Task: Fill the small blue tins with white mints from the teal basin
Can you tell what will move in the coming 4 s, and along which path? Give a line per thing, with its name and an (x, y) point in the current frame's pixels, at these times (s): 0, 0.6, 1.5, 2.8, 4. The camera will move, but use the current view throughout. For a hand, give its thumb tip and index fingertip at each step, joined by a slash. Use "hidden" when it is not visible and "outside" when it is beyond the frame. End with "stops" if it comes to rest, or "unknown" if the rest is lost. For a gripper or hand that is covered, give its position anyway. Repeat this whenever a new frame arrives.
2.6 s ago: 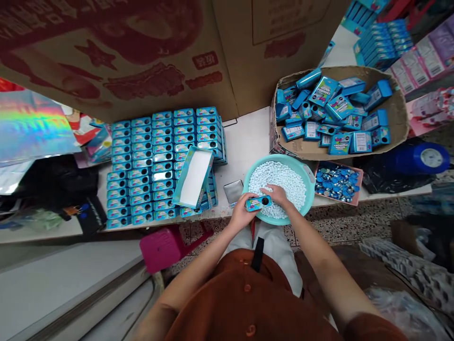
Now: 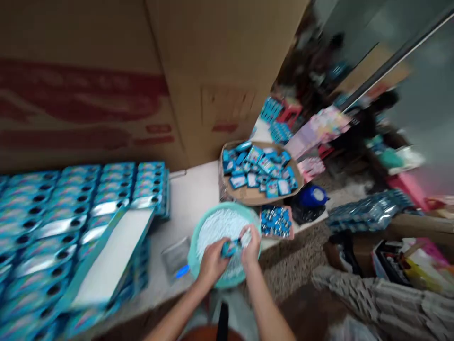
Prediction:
small blue tin: (231, 248) (234, 231) (234, 230) (209, 252) (229, 238)
left hand: (227, 252)/(232, 238) (233, 235)/(235, 224) (233, 237)/(231, 226) (213, 254)/(209, 244) (228, 245)/(228, 234)

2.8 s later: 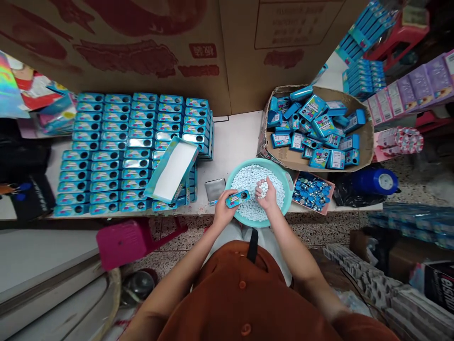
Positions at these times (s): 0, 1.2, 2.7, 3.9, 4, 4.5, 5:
small blue tin: (237, 199) (256, 194) (239, 145) stops
small blue tin: hidden hidden hidden (281, 138) (295, 139) (222, 186) (233, 196)
left hand: (239, 203)/(238, 193) (254, 201)/(257, 191) (250, 144)/(243, 129) (284, 139)/(286, 137) (290, 145)/(294, 135) (230, 187)/(216, 182) (237, 201)/(233, 190)
right hand: (266, 176)/(262, 184) (287, 173)/(276, 185) (259, 177)/(259, 167) unknown

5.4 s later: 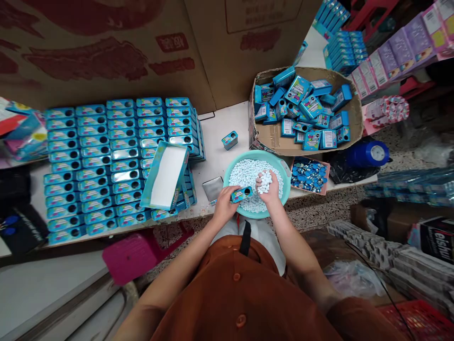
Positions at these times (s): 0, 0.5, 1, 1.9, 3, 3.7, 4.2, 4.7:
small blue tin: (242, 194) (253, 196) (255, 195) (257, 190) (262, 189) (257, 191) (241, 195) (240, 193)
handful of white mints: (265, 181) (270, 187) (272, 188) (274, 185) (277, 182) hidden hidden hidden
left hand: (240, 199)/(242, 189) (249, 202)/(255, 190) (252, 201)/(258, 189) (259, 194)/(261, 183) (260, 195)/(265, 184) (262, 195)/(259, 185) (247, 199)/(241, 190) (245, 197)/(240, 187)
right hand: (269, 171)/(265, 173) (279, 176)/(273, 180) (282, 177)/(277, 182) (289, 173)/(278, 177) (291, 175)/(283, 190) (285, 173)/(277, 179) (250, 175)/(252, 169) (245, 183)/(246, 187)

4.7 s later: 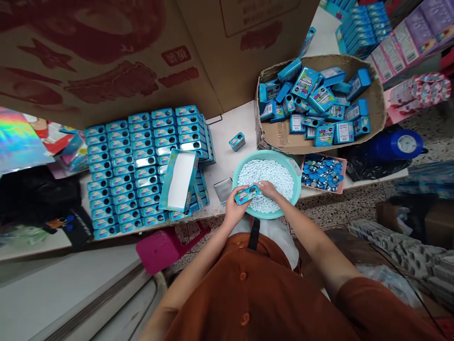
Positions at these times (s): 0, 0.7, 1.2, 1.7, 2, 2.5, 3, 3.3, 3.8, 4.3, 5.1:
small blue tin: (247, 195) (259, 198) (264, 198) (269, 196) (271, 197) (267, 195) (243, 182) (242, 186) (242, 185) (236, 149) hidden
handful of white mints: hidden (278, 186) (284, 190) (286, 189) (289, 190) (290, 179) (290, 182) (286, 183) (283, 186) (284, 189) hidden
left hand: (253, 198)/(247, 189) (257, 203)/(261, 193) (265, 204)/(266, 193) (272, 203)/(271, 191) (271, 200)/(273, 190) (275, 198)/(269, 188) (251, 185)/(244, 177) (244, 189)/(242, 180) (243, 189)/(240, 180) (238, 154)/(234, 145) (273, 107)/(272, 95)
right hand: (254, 184)/(255, 188) (290, 172)/(281, 182) (295, 175)/(285, 186) (298, 173)/(289, 186) (296, 172)/(290, 186) (297, 162)/(294, 178) (291, 168)/(293, 179) (284, 172)/(285, 180) (281, 177)/(279, 182) (281, 180)/(279, 184) unknown

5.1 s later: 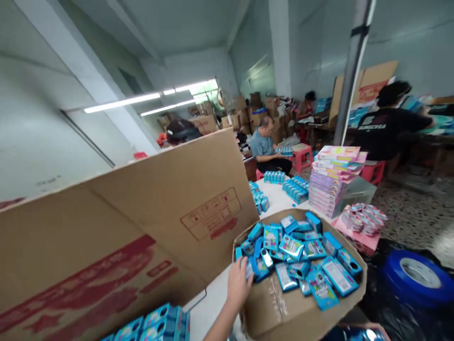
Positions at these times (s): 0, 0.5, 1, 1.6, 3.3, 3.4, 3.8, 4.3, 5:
small blue tin: (248, 269) (244, 254) (247, 280) outside outside outside outside outside outside
left hand: (249, 276)/(246, 261) (249, 261)/(242, 253) (250, 292)/(243, 279) outside outside outside outside outside outside

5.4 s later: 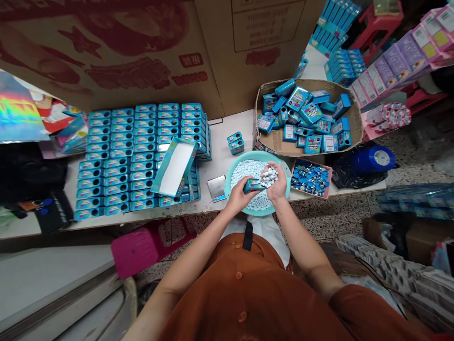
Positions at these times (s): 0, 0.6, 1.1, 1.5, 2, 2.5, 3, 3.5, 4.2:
left hand: (259, 190)/(255, 177) (257, 190)/(255, 178) (257, 190)/(254, 178) (261, 190)/(257, 178) (259, 188)/(254, 175) (260, 190)/(253, 177) (259, 195)/(252, 183) (264, 199)/(256, 186) (265, 195)/(259, 183)
right hand: (279, 164)/(270, 164) (278, 162)/(270, 168) (277, 163)/(267, 170) (286, 164)/(273, 167) (284, 161)/(270, 166) (285, 163)/(268, 167) (280, 169)/(266, 172) (289, 182)/(269, 181) (271, 185)/(256, 181)

